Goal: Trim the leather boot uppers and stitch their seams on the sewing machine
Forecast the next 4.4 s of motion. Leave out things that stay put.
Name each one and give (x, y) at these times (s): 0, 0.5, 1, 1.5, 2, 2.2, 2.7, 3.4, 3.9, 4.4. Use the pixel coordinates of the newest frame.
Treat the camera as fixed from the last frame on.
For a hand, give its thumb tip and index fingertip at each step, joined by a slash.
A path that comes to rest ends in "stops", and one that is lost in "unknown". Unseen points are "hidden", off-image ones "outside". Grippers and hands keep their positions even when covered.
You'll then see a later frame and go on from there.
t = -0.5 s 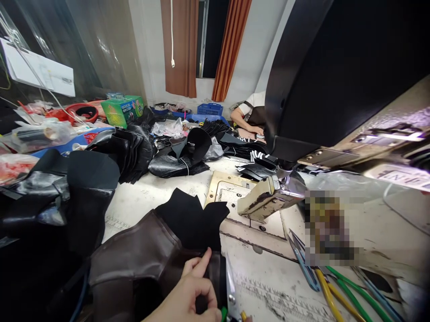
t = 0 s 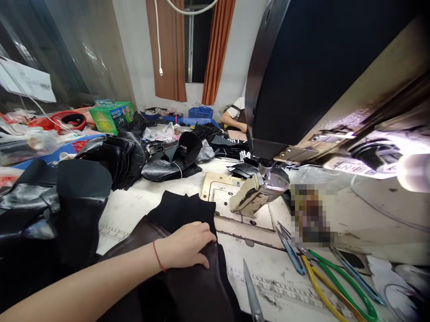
brown leather boot upper with black lining: (178, 273) (190, 288) (194, 283) (197, 269) (199, 268) (198, 268) (195, 270) (194, 269) (195, 264) (194, 262)
scissors with one yellow and one green handle: hidden hidden (277, 278) (277, 280) (270, 283) (268, 283) (260, 282) (257, 276) (263, 272) (260, 267)
left hand: (208, 270)/(216, 243) (232, 268)/(232, 266) (226, 262)/(226, 266) (237, 270)/(232, 267) (237, 272)/(235, 268) (238, 273)/(235, 269) (240, 270)/(236, 267) (242, 263)/(235, 257) (244, 251)/(233, 251) (243, 250)/(232, 251)

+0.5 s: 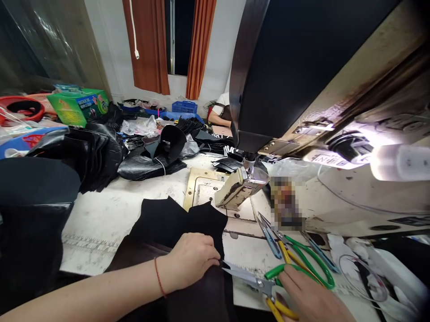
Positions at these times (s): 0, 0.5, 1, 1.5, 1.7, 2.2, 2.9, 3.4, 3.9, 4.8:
brown leather boot upper with black lining: (176, 291) (179, 285) (183, 270) (185, 268) (183, 268) (181, 271) (179, 271) (179, 266) stops
scissors with one yellow and one green handle: hidden (258, 266) (259, 267) (252, 271) (250, 271) (244, 271) (241, 267) (246, 261) (243, 257) (237, 261)
left hand: (217, 263)/(218, 261) (211, 258)/(212, 262) (222, 265)/(218, 262) (222, 266)/(220, 263) (223, 267)/(220, 264) (225, 264)/(221, 261) (227, 257)/(220, 253) (229, 247)/(219, 247) (228, 246)/(218, 247) (228, 243)/(218, 245)

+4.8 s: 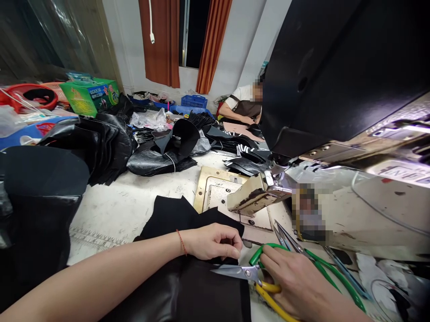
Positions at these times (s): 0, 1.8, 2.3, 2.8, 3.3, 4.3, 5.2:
brown leather boot upper with black lining: (189, 276) (190, 276) (201, 272) (204, 286) (194, 298) (192, 298) (190, 296)
scissors with one yellow and one green handle: (250, 273) (266, 275) (270, 266) (279, 280) (269, 284) (266, 291) (256, 290)
left hand: (248, 259)/(233, 256) (245, 239)/(232, 238) (215, 308)/(218, 263) (217, 289)/(227, 261) (219, 295)/(228, 254) (216, 274)/(228, 266) (214, 271)/(227, 263)
right hand: (275, 278)/(268, 278) (241, 282)/(254, 280) (248, 279)/(261, 282) (269, 284)/(275, 284) (310, 287)/(291, 284) (290, 290)/(284, 289) (277, 290)/(278, 297)

